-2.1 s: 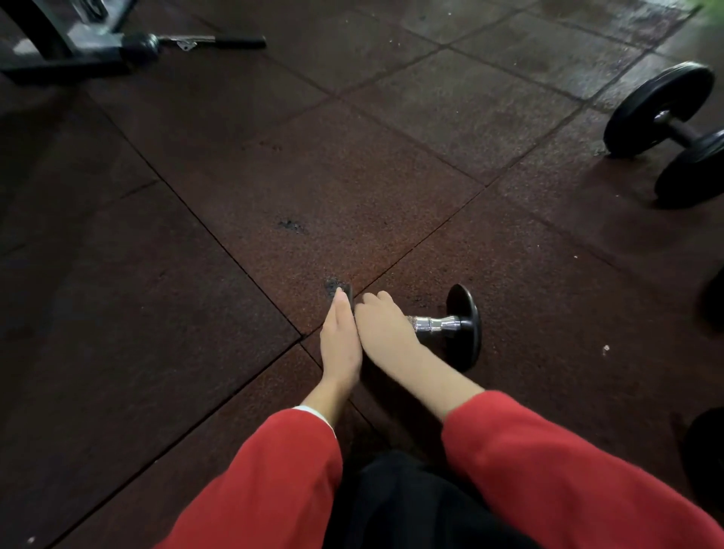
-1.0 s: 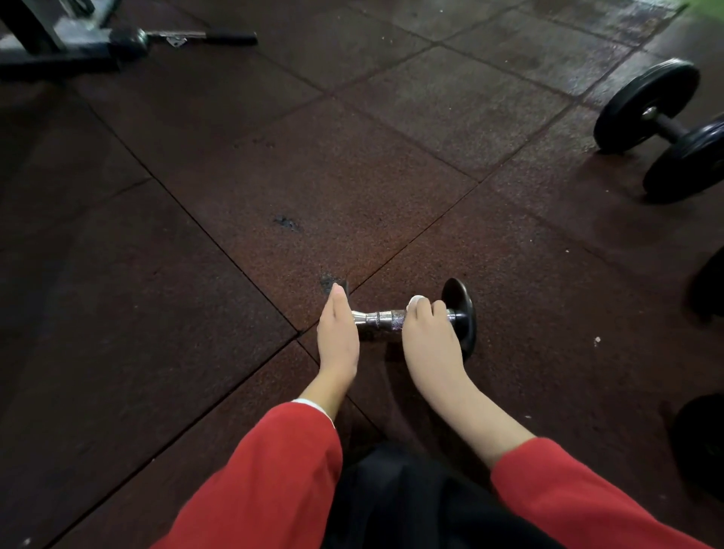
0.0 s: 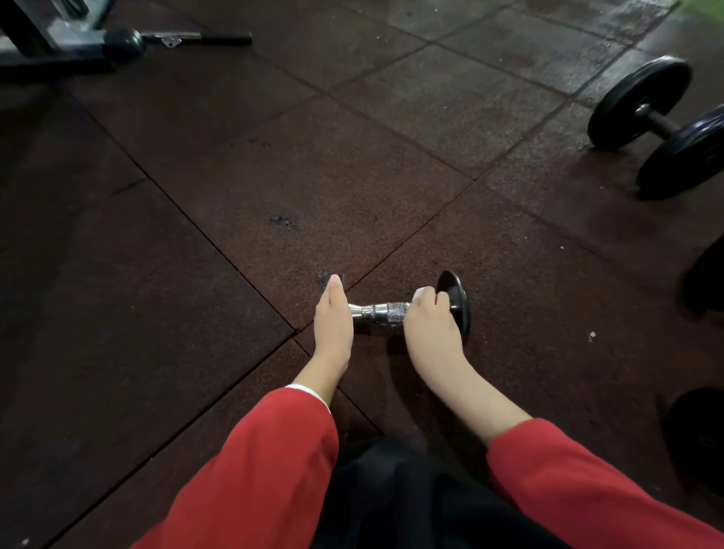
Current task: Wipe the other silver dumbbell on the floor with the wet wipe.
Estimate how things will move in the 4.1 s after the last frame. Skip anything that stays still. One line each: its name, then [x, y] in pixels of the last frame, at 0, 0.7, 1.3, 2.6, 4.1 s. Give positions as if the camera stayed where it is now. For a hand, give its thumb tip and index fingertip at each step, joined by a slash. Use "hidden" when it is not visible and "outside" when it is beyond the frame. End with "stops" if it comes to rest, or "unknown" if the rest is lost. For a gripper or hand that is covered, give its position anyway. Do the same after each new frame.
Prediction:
white wet wipe: [421, 294] [359, 317] [360, 302] hidden [346, 323]
small silver dumbbell with black ends: [394, 314] [396, 313] [395, 311] [390, 320] [385, 330]
left hand: [333, 276]/[338, 278] [333, 281]/[341, 283] [331, 278]/[341, 282] [340, 321]/[342, 322] [303, 289]/[336, 310]
right hand: [431, 317]/[431, 330] [353, 300]/[347, 301] [369, 327]/[368, 341] [424, 309]/[424, 307] [356, 335]/[340, 328]

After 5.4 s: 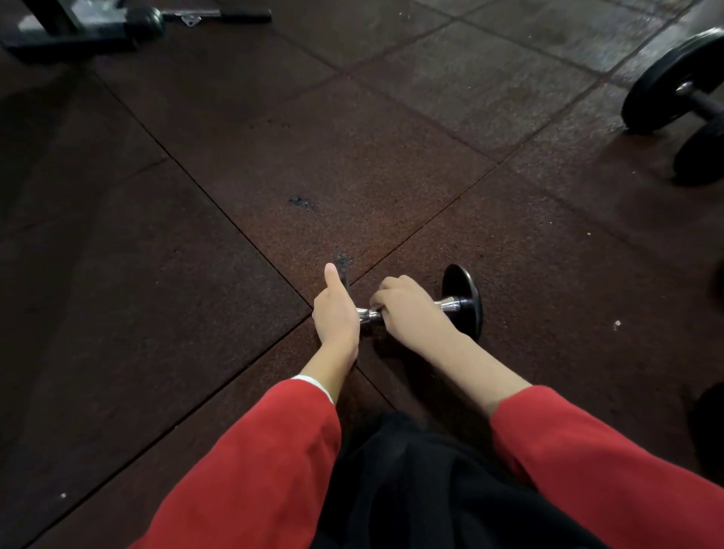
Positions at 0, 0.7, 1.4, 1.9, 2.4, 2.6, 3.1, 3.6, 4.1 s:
white wet wipe: [379, 308] [399, 315] [426, 298] [418, 303] [430, 295] [473, 324] [421, 296] [457, 306] [380, 299]
left hand: [328, 263]/[356, 292] [328, 262]/[355, 290] [329, 263]/[355, 291] [329, 261]/[353, 293] [326, 261]/[340, 284] [328, 262]/[342, 284] [329, 260]/[341, 282] [332, 261]/[350, 291] [328, 260]/[352, 285]
right hand: [385, 299]/[370, 298] [390, 290]/[395, 288] [436, 331]/[430, 307] [426, 297]/[420, 296] [439, 333]/[435, 322] [416, 320]/[421, 324] [434, 299]/[424, 294] [436, 331]/[442, 344] [383, 291]/[380, 288]

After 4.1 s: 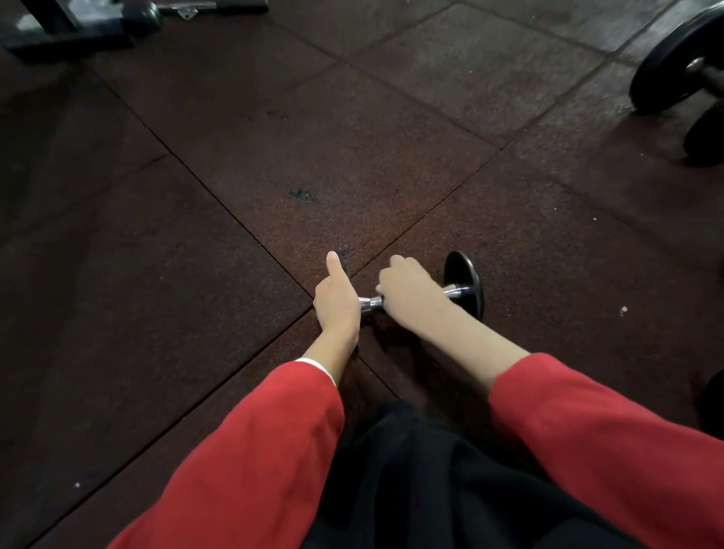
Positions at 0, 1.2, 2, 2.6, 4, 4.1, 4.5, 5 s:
white wet wipe: [381, 290] [361, 283] [363, 279] [358, 274] [416, 268] [438, 277] [401, 280] [356, 283]
small silver dumbbell with black ends: [406, 299] [401, 289] [396, 281] stops
left hand: [328, 252]/[353, 276] [348, 285]/[350, 291] [331, 240]/[354, 266] [330, 241]/[348, 262] [330, 245]/[341, 264] [330, 245]/[342, 264] [331, 245]/[342, 263] [331, 245]/[356, 266]
right hand: [385, 281]/[381, 279] [376, 295]/[361, 283] [374, 311]/[367, 296] [369, 274]/[359, 268] [422, 284]/[419, 277] [418, 297]/[419, 302] [422, 278]/[427, 281] [354, 282]/[346, 275]

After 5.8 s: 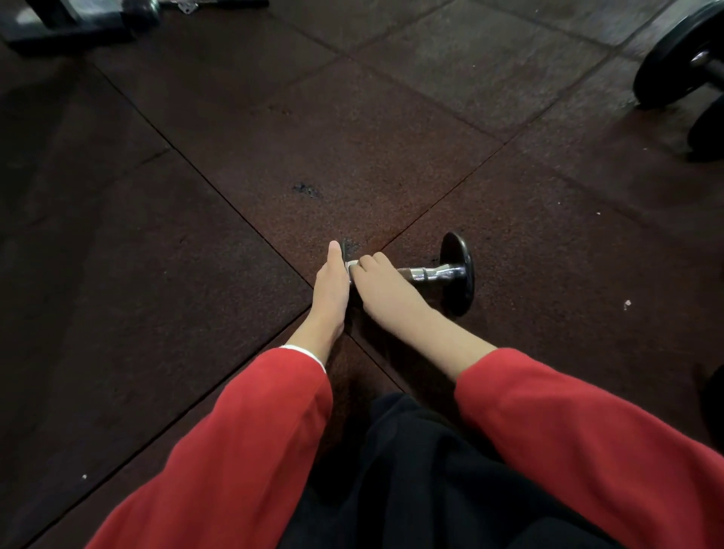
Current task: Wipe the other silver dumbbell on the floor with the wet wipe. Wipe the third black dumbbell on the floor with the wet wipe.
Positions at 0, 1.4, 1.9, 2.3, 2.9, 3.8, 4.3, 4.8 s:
white wet wipe: [354, 268] [466, 301] [458, 294] [439, 170] hidden hidden hidden outside
small silver dumbbell with black ends: [402, 275] [400, 276] [400, 274] [399, 250] [399, 250] [399, 250] hidden hidden
left hand: [336, 242]/[359, 259] [336, 239]/[349, 256] [330, 237]/[336, 248] [343, 121]/[341, 140] unknown
right hand: [363, 272]/[353, 281] [429, 270]/[430, 262] [422, 286]/[421, 298] [463, 143]/[451, 151] unknown

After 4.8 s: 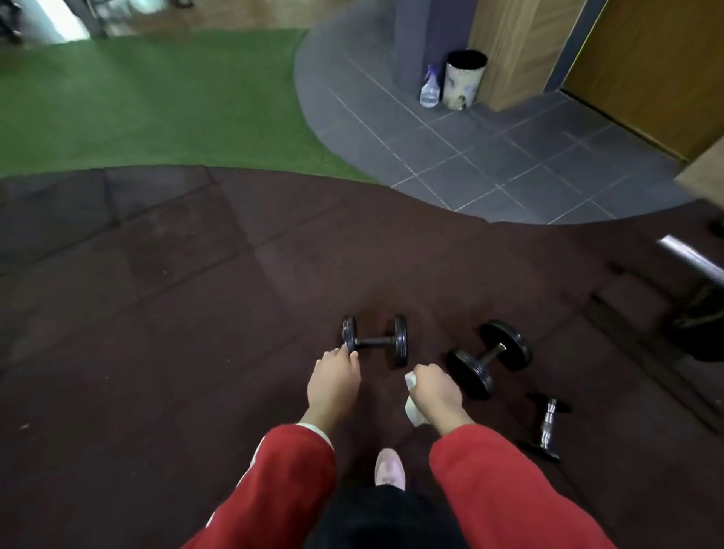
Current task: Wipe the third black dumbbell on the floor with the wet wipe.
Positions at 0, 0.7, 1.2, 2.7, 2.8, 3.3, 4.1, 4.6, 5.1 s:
white wet wipe: [413, 400] [382, 345] [367, 335] [368, 339] [369, 339] [362, 339] [371, 335] [393, 349] [380, 344]
left hand: [350, 351]/[345, 350] [353, 330]/[352, 330] [352, 321]/[346, 313] [338, 324]/[340, 322] stops
right hand: [417, 378]/[415, 374] [387, 345]/[383, 337] [372, 344]/[369, 333] [363, 336]/[361, 335] [363, 335]/[361, 333] [368, 355]/[362, 347] [373, 355]/[374, 356] [377, 335]/[379, 331] [379, 335]/[379, 331]

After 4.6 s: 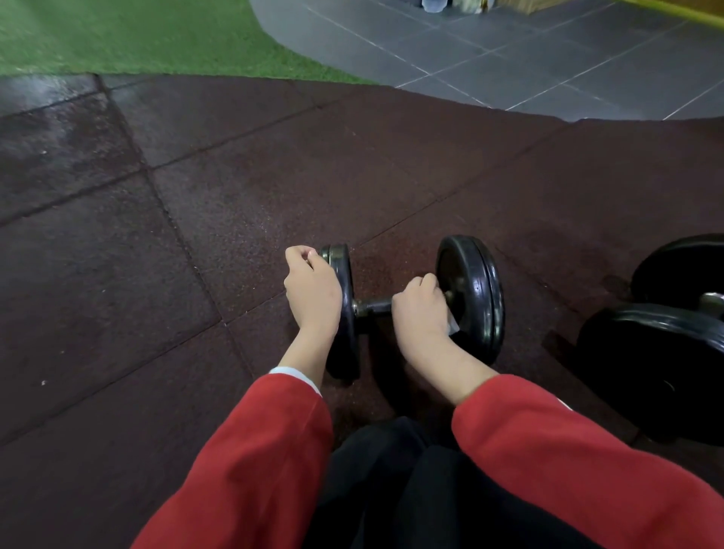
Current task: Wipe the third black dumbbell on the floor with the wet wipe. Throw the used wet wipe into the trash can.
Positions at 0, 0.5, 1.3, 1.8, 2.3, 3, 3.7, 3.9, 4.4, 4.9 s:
white wet wipe: [451, 324] [416, 312] [362, 294] [378, 295] [439, 330] [453, 318] [391, 215] outside hidden outside
left hand: [306, 252]/[310, 251] [306, 252]/[310, 250] [307, 253]/[313, 252] [308, 252]/[312, 252] [307, 252]/[311, 252] [308, 251]/[312, 251] [312, 157]/[308, 189] outside unknown
right hand: [408, 289]/[408, 285] [413, 288]/[410, 284] [370, 305]/[363, 307] [403, 333]/[390, 308] [396, 294]/[396, 284] [424, 299]/[435, 288] [423, 194]/[407, 200] outside unknown

